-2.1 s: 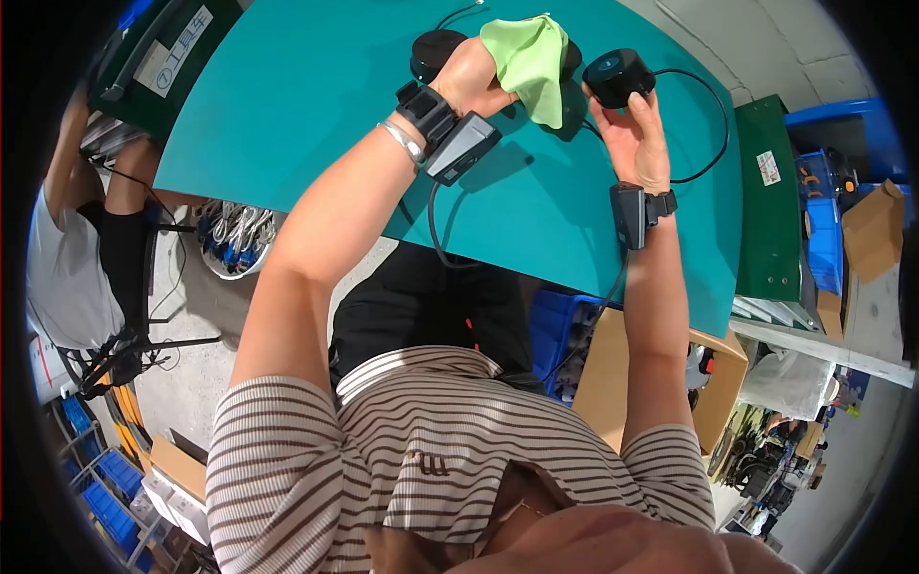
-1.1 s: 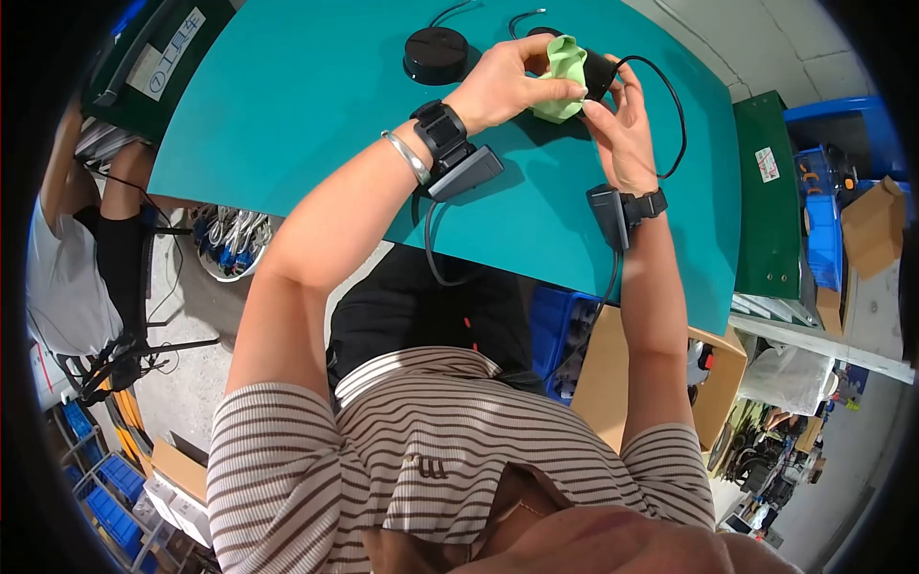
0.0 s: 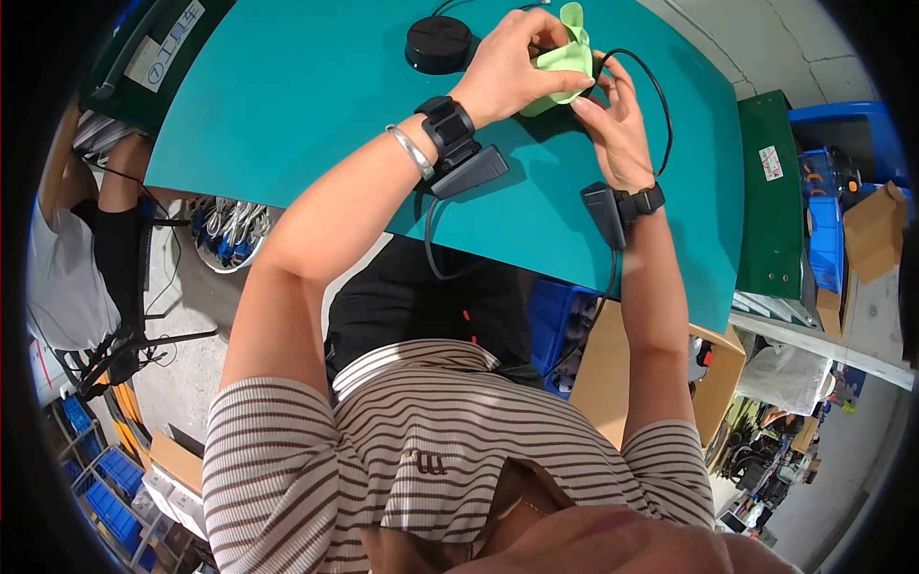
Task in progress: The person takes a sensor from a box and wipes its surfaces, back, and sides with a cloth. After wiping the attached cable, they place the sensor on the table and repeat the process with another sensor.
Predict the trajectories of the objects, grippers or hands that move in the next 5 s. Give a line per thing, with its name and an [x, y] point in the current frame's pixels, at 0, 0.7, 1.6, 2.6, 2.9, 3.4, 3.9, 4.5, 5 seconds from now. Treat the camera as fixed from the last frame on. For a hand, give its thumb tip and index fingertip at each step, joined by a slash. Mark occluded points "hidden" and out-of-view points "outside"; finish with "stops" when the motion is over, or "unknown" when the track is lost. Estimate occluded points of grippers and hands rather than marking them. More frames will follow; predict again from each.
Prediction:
light green cloth: [566, 63] [565, 72] [568, 58] [571, 55] [565, 57] [567, 61] [557, 54] [547, 50] [568, 44]
round black sensor with cable: [587, 77] [574, 87] [565, 89] [560, 93] [557, 95] [558, 100] [558, 101] [571, 95] [578, 96]
left hand: [587, 76]/[566, 42] [571, 72]/[572, 46] [578, 73]/[576, 49] [570, 73]/[565, 52] [564, 68]/[559, 51] [570, 73]/[564, 56] [564, 64]/[563, 55] [552, 55]/[561, 53] [560, 35]/[572, 46]
right hand: [576, 103]/[599, 56] [562, 114]/[586, 56] [567, 111]/[594, 55] [562, 121]/[583, 59] [556, 124]/[582, 58] [561, 125]/[575, 62] [575, 135]/[571, 68] [592, 132]/[579, 59] [614, 123]/[569, 67]

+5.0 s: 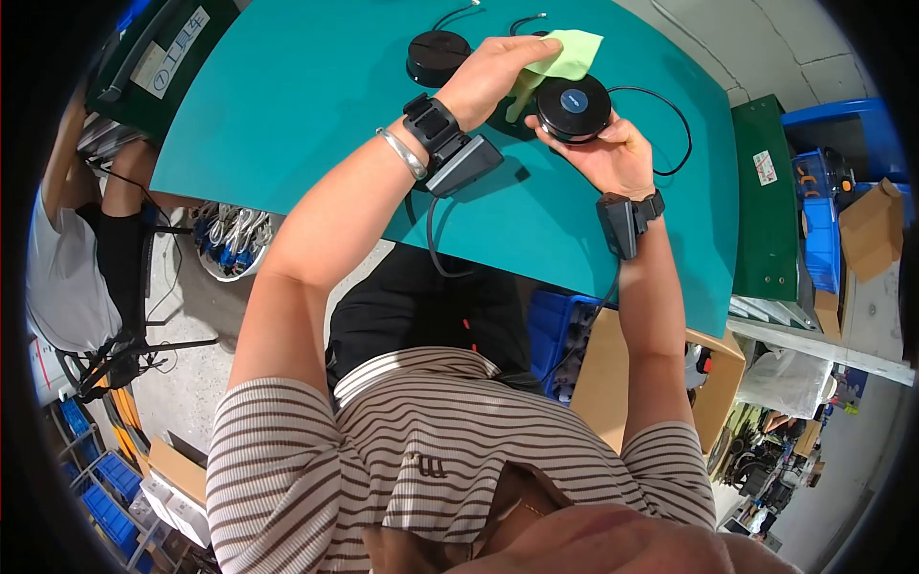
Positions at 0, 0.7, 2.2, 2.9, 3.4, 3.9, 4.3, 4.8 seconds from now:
light green cloth: [563, 57] [571, 84] [562, 88] [535, 44] [581, 87] [587, 102] [587, 101] [592, 89]
round black sensor with cable: [573, 108] [578, 125] [590, 118] [591, 117] [582, 124] [579, 130] stops
left hand: [555, 49]/[567, 59] [577, 91]/[572, 80] [581, 104]/[580, 74] [535, 31]/[541, 39] [573, 101]/[581, 76] [584, 102]/[580, 90] [589, 108]/[590, 93] [583, 103]/[585, 88]
right hand: [608, 133]/[564, 79] [618, 92]/[559, 95] [630, 92]/[575, 91] [630, 89]/[567, 88] [631, 92]/[557, 99] [629, 92]/[558, 99] stops

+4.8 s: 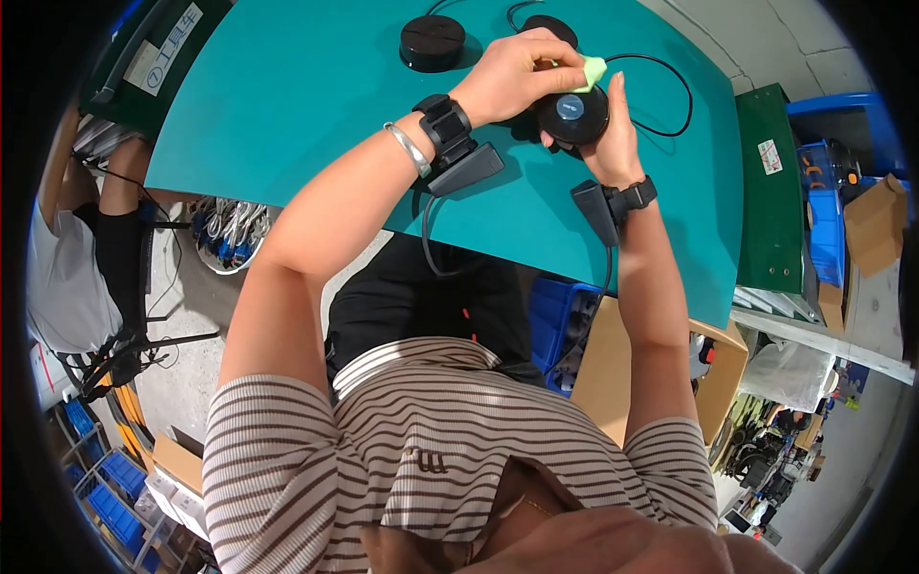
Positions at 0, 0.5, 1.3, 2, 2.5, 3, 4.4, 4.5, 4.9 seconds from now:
round black sensor with cable: [573, 112] [578, 106] [591, 99] [595, 99] [588, 104] [598, 95] [611, 70] stops
left hand: [581, 86]/[583, 71] [578, 68]/[571, 68] [573, 67]/[575, 56] [582, 87]/[585, 62] [584, 89]/[585, 68] [587, 85]/[591, 63] [582, 81]/[575, 45] [584, 87]/[572, 40] [581, 80]/[566, 40]
right hand: [623, 76]/[555, 83] [628, 75]/[555, 89] [640, 78]/[570, 76] [642, 77]/[577, 71] [634, 75]/[568, 74] [638, 78]/[581, 62] [659, 74]/[605, 47] [657, 74]/[600, 47] [641, 74]/[589, 54]

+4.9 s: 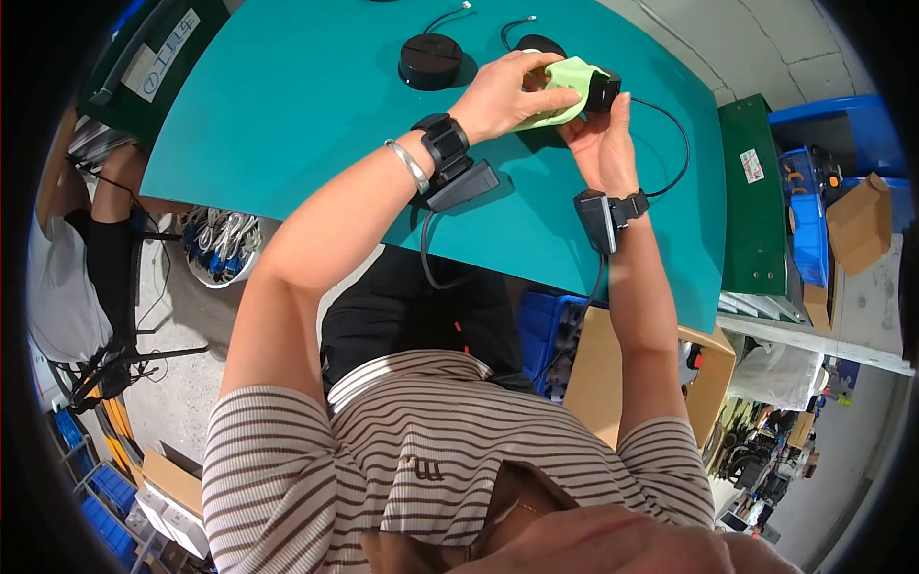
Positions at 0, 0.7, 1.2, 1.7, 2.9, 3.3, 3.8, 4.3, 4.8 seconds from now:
light green cloth: [566, 86] [546, 103] [540, 92] [543, 100] [547, 91] [545, 73] [560, 74] [546, 87] [534, 91]
round black sensor with cable: [597, 89] [590, 84] [598, 85] [599, 104] [600, 112] [588, 112] [562, 136] [591, 115] [584, 94]
left hand: [573, 100]/[558, 60] [560, 93]/[554, 72] [556, 84]/[560, 71] [561, 101]/[557, 81] [564, 96]/[555, 59] [558, 86]/[544, 48] [565, 94]/[558, 61] [561, 89]/[553, 64] [549, 80]/[545, 64]
right hand: [629, 94]/[580, 73] [601, 94]/[594, 78] [641, 94]/[592, 78] [641, 93]/[585, 67] [632, 97]/[583, 83] [623, 93]/[573, 90] [594, 97]/[558, 99] [621, 99]/[574, 94] [622, 93]/[574, 100]

